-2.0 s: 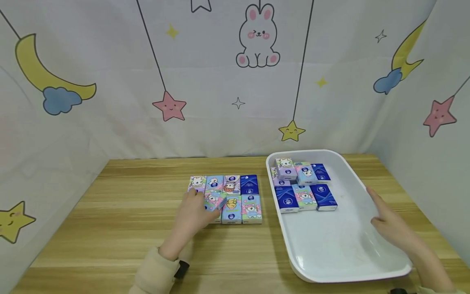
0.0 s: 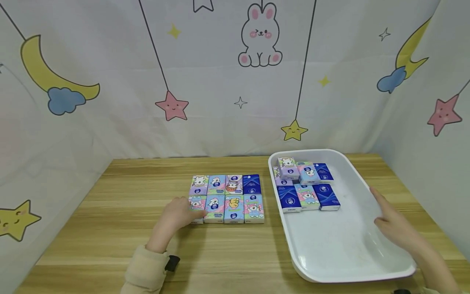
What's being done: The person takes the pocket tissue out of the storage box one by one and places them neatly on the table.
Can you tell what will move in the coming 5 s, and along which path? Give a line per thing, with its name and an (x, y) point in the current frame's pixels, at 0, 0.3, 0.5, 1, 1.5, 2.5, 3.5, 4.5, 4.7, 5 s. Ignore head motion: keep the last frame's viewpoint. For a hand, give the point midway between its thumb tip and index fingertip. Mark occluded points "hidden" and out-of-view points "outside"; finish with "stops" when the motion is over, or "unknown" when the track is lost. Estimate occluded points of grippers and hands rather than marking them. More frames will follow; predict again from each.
purple cartoon tissue pack: (289, 167) (289, 167) (289, 167) (289, 167) (289, 167) (289, 167) (291, 169) (289, 170) (289, 172) (285, 179)
left hand: (195, 213) (195, 209) (195, 207) (204, 194) (248, 179) (282, 167) (286, 170) (285, 171) (284, 173) (281, 178)

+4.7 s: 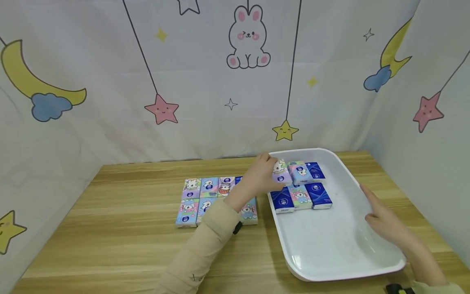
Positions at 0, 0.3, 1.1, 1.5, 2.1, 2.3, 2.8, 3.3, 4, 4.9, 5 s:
purple cartoon tissue pack: (281, 172) (277, 179) (258, 211) (251, 226) (252, 235) (252, 236) (251, 236) stops
left hand: (276, 173) (273, 179) (255, 208) (247, 224) (247, 234) (247, 234) (248, 235) (248, 236) (252, 233) (277, 193) (278, 193)

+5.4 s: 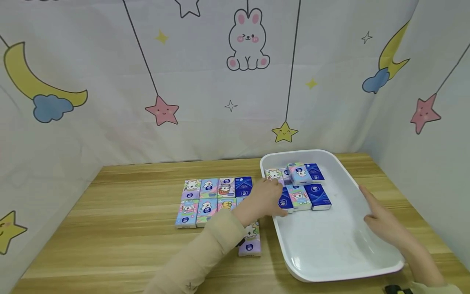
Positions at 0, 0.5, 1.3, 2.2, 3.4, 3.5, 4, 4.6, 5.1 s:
dark blue tissue pack: (283, 199) (285, 200) (287, 202) (290, 200) (249, 219) (244, 223) (229, 234) (228, 237) (230, 239)
left hand: (278, 200) (278, 201) (280, 201) (285, 199) (247, 218) (241, 220) (227, 230) (226, 234) (226, 236)

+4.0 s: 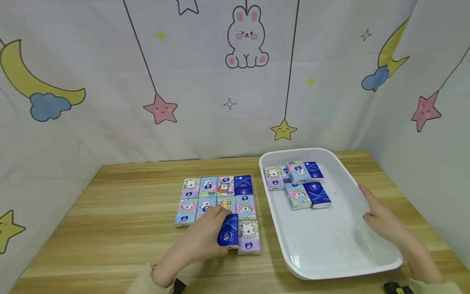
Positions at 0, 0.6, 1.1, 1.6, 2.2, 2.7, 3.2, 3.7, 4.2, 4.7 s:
left hand: (226, 228) (225, 233) (225, 235) (225, 234) (236, 230) (258, 212) (283, 200) (285, 195) (289, 192) (292, 190)

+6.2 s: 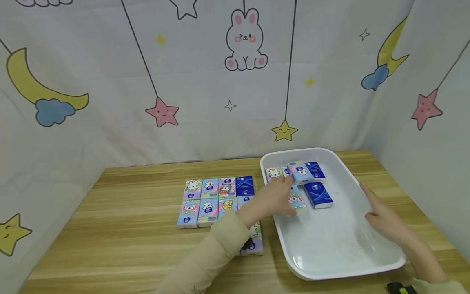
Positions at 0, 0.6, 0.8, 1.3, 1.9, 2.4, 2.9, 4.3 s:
blue and pink cartoon tissue pack: (295, 197) (276, 196) (267, 201) (234, 216) (211, 229) (202, 236) (203, 238) (208, 238)
left hand: (288, 195) (271, 195) (262, 200) (232, 215) (208, 226) (200, 233) (201, 235) (212, 229)

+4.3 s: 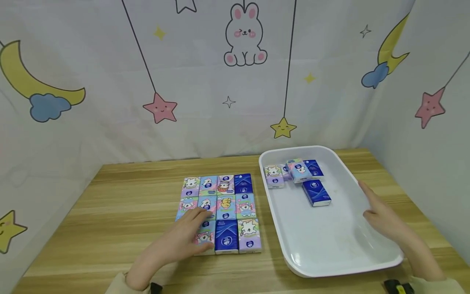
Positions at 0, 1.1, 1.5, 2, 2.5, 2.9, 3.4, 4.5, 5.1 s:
purple cartoon tissue pack: (274, 176) (274, 176) (274, 176) (274, 176) (276, 177) (277, 178) (279, 179) (268, 173) (226, 200)
left hand: (210, 226) (253, 186) (266, 172) (274, 174) (274, 176) (273, 176) (274, 179) (266, 172) (229, 197)

